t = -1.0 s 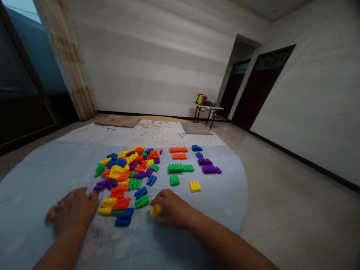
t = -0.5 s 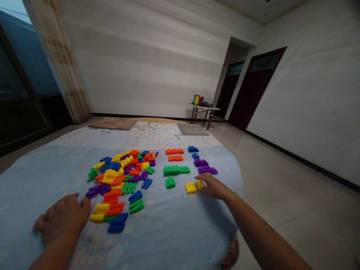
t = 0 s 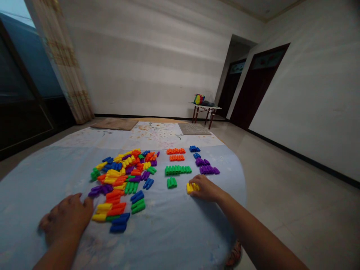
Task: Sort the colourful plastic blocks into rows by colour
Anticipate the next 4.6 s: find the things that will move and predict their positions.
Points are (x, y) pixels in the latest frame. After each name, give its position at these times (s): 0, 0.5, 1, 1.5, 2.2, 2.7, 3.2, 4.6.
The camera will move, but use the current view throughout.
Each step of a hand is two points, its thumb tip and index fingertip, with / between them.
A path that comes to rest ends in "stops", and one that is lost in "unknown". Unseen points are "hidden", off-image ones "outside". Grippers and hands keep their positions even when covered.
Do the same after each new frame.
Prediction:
yellow plastic block: (196, 187) (188, 194) (188, 192) (189, 193) stops
yellow plastic block: (190, 188) (182, 195) stops
right hand: (192, 196)/(189, 183) (184, 206)/(179, 190) (181, 202)/(180, 187) (182, 200)/(180, 186) (182, 190)/(178, 187) (191, 179)/(188, 176) (186, 175)/(188, 164) (183, 169)/(185, 164)

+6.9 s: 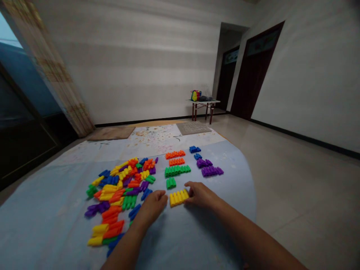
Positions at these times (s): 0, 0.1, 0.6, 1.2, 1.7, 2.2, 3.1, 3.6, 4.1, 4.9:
yellow plastic block: hidden hidden hidden hidden (122, 214) (133, 219) (195, 187) (197, 189) (192, 193) (192, 193)
orange three-prong block: hidden hidden hidden hidden hidden hidden (159, 206) (159, 206) (159, 206) (158, 223)
yellow plastic block: hidden hidden hidden hidden hidden (130, 216) (130, 208) stops
left hand: (166, 192)/(165, 190) (153, 187)/(154, 186) (71, 207)/(76, 200) (82, 210)/(87, 205) (83, 210)/(88, 205) (83, 209)/(89, 205) (86, 206)/(88, 204) (91, 211)/(93, 208) (89, 212)/(94, 208) (89, 213)/(95, 209)
right hand: (187, 202)/(184, 186) (186, 198)/(184, 183) (147, 216)/(142, 210) (99, 207)/(101, 192) (126, 225)/(113, 220) (136, 221)/(131, 207) (197, 188)/(196, 180) (199, 196)/(193, 183) (189, 198)/(191, 183) (162, 230)/(150, 215)

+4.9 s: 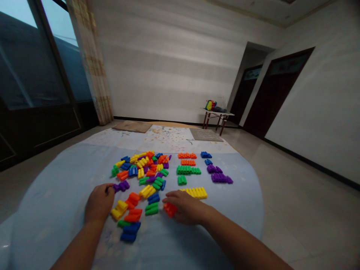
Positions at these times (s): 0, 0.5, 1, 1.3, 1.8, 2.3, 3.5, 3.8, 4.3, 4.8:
orange three-prong block: (169, 209) (170, 203) (187, 158) (186, 159) (192, 163) stops
yellow plastic block: (146, 191) (146, 191) (146, 191) (146, 191) (146, 191) (146, 194) (188, 211) stops
right hand: (173, 216)/(163, 201) (172, 208)/(168, 192) (190, 161)/(184, 156) (188, 164)/(182, 158) (158, 186)/(150, 181) (149, 201)/(143, 192) (194, 220)/(184, 206) (194, 220)/(185, 208) (157, 191)/(149, 191) (164, 188)/(155, 184)

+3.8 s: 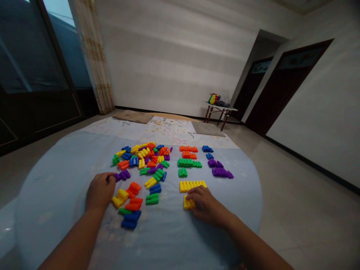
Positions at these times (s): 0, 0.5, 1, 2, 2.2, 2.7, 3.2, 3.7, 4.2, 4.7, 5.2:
small green block: (159, 175) (159, 176) (158, 177) (187, 169) (200, 169) (197, 172) (198, 169) (198, 162) stops
right hand: (193, 211)/(185, 200) (158, 182)/(149, 181) (164, 180)/(155, 175) (184, 174)/(185, 165) (195, 171)/(199, 168) (201, 176)/(199, 169) (201, 171)/(199, 165) (198, 163)/(198, 157) (202, 184)/(198, 183) (204, 183)/(201, 181) (206, 180)/(204, 174)

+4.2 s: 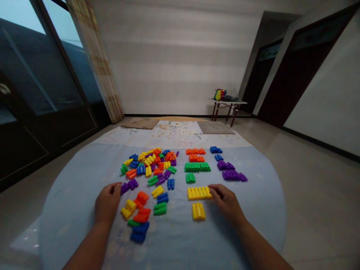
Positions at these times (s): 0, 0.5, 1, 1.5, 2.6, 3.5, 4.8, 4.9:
orange plastic block: (142, 198) (142, 198) (142, 198) (142, 198) (147, 189) (139, 191) (156, 183) (169, 162)
right hand: (211, 190)/(208, 188) (213, 189)/(211, 186) (216, 185)/(214, 178) (218, 184)/(214, 177) (220, 184)/(217, 180) (221, 183)/(217, 179) (225, 177)/(220, 173) (224, 178)/(218, 175)

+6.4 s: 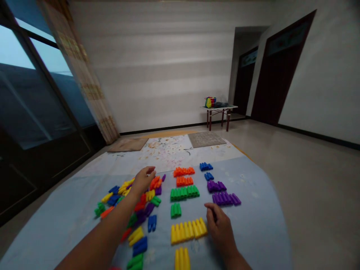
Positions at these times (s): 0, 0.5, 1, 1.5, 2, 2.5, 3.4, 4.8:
orange plastic block: hidden (142, 199) (139, 206) (141, 204) (141, 206) (160, 178) (188, 167) (176, 175)
left hand: (155, 171)/(154, 169) (144, 202)/(146, 197) (140, 201)/(141, 199) (139, 209)/(145, 199) (135, 213)/(145, 198) (166, 180)/(164, 172) (190, 169)/(189, 162) (150, 189)/(148, 194)

